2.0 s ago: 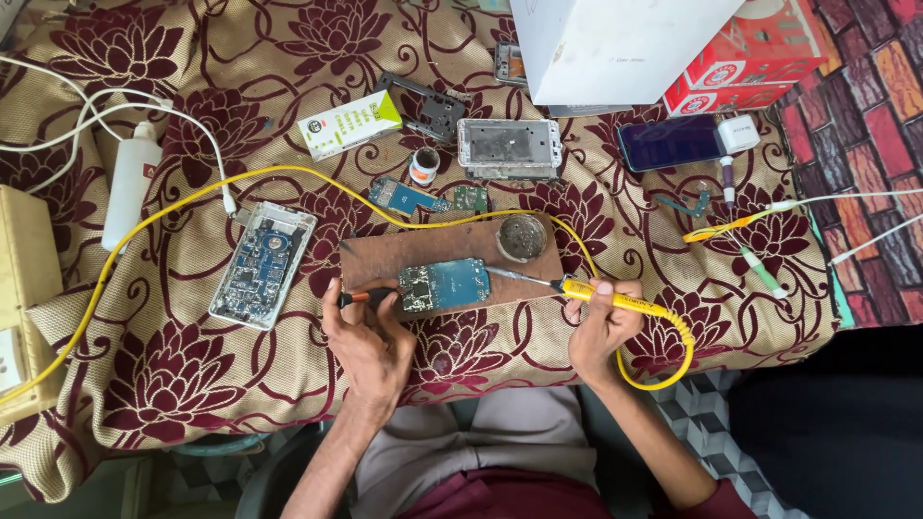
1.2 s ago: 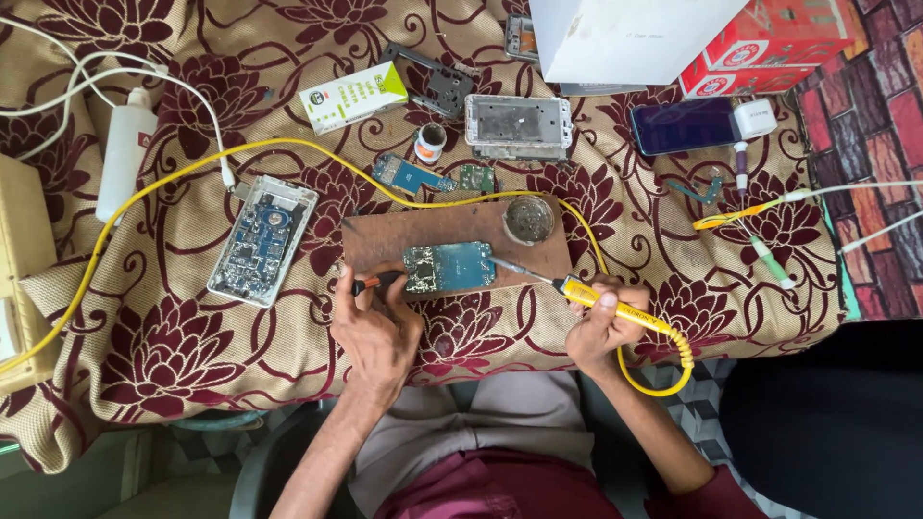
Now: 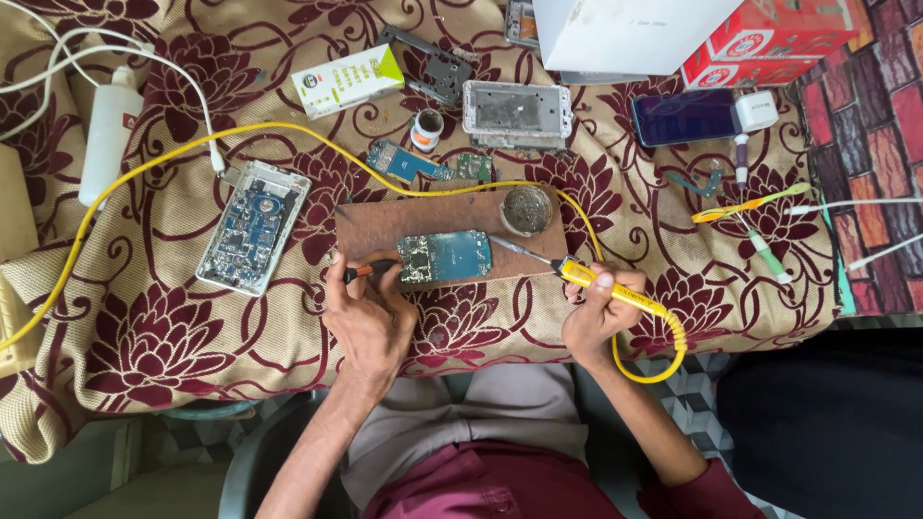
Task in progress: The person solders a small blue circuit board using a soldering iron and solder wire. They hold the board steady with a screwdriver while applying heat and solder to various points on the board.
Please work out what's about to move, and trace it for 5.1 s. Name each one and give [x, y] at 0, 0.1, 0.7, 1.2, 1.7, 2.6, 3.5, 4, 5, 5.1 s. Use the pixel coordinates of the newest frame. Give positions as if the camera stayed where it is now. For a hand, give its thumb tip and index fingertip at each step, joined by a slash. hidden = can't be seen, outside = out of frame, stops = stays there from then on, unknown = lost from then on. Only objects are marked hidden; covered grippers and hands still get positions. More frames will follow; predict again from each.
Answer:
right hand: [604, 274]/[598, 276] [608, 276]/[599, 277] [601, 277]/[597, 274] [544, 261]/[532, 265] [544, 261]/[535, 266] [536, 220]/[531, 235] [501, 195]/[503, 199] [493, 194]/[496, 209] [515, 177]/[514, 200] [517, 175]/[514, 198]

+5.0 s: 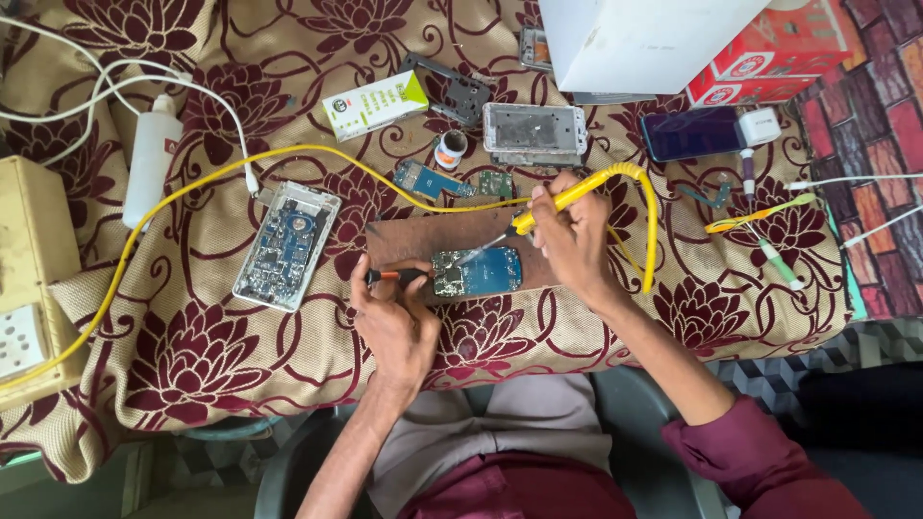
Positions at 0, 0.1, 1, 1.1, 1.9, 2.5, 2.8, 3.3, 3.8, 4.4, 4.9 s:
left hand: [405, 285]/[381, 271] [406, 288]/[379, 272] [404, 281]/[370, 266] [406, 280]/[370, 261] [409, 277]/[371, 261] [409, 278]/[373, 262] [408, 281]/[376, 270] [410, 282]/[370, 260] [420, 292]/[404, 269] [417, 298]/[400, 278] [422, 292]/[398, 274]
right hand: [540, 193]/[539, 215] [541, 190]/[539, 213] [518, 185]/[537, 210] [520, 177]/[538, 204] [516, 186]/[538, 212] [512, 182]/[527, 203] [537, 197]/[553, 226] [534, 191]/[537, 214] [564, 226]/[560, 253] [656, 241]/[631, 251] [663, 282]/[639, 279]

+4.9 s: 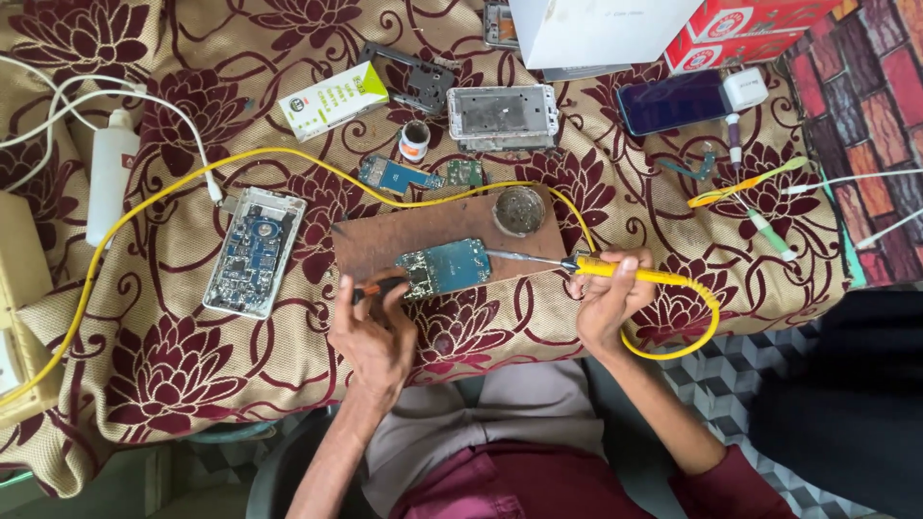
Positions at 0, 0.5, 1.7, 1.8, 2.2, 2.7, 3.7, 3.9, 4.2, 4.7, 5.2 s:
left hand: [386, 290]/[349, 276] [372, 284]/[323, 269] [365, 282]/[314, 269] [367, 282]/[312, 265] [367, 287]/[316, 267] [369, 287]/[314, 265] [380, 287]/[318, 265] [379, 282]/[327, 274] [386, 282]/[332, 270] [382, 280]/[327, 255] [368, 285]/[321, 262]
right hand: [632, 261]/[610, 258] [625, 262]/[618, 263] [612, 272]/[609, 268] [610, 272]/[606, 270] [624, 261]/[619, 264] [623, 264]/[616, 265] [617, 276]/[614, 274] [619, 276]/[615, 279] [617, 279]/[613, 278] [619, 279]/[613, 275] [630, 270]/[616, 266]

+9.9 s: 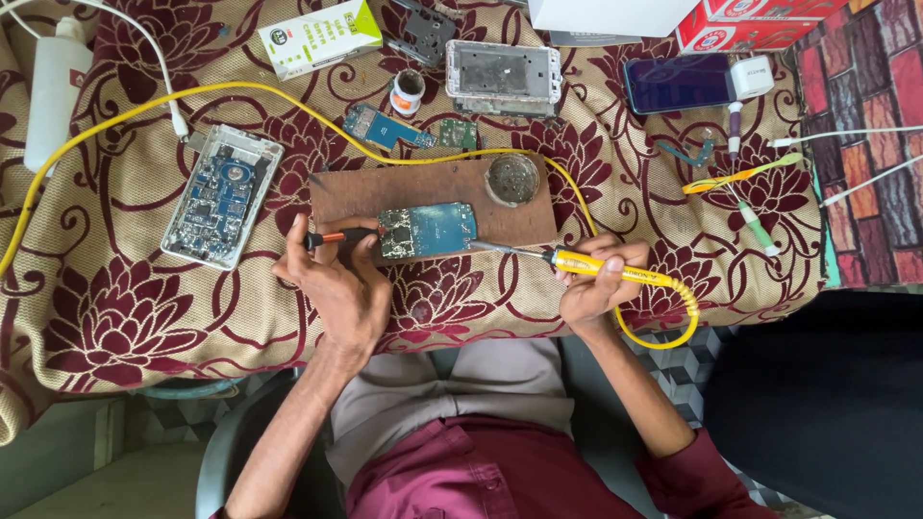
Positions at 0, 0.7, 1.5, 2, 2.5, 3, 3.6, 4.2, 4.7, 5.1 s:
left hand: [357, 243]/[309, 220] [358, 243]/[312, 222] [358, 250]/[354, 223] [350, 243]/[305, 219] [354, 248]/[303, 215] [342, 233]/[274, 202] [341, 243]/[304, 221] [343, 231]/[337, 224] [336, 239]/[257, 217] [338, 232]/[263, 206]
right hand: [614, 257]/[603, 255] [612, 256]/[604, 255] [619, 258]/[605, 250] [625, 256]/[601, 244] [594, 270]/[578, 255] [641, 267]/[610, 257] [628, 233]/[605, 235] [623, 233]/[599, 235] [617, 238]/[594, 236] [603, 251]/[589, 246]

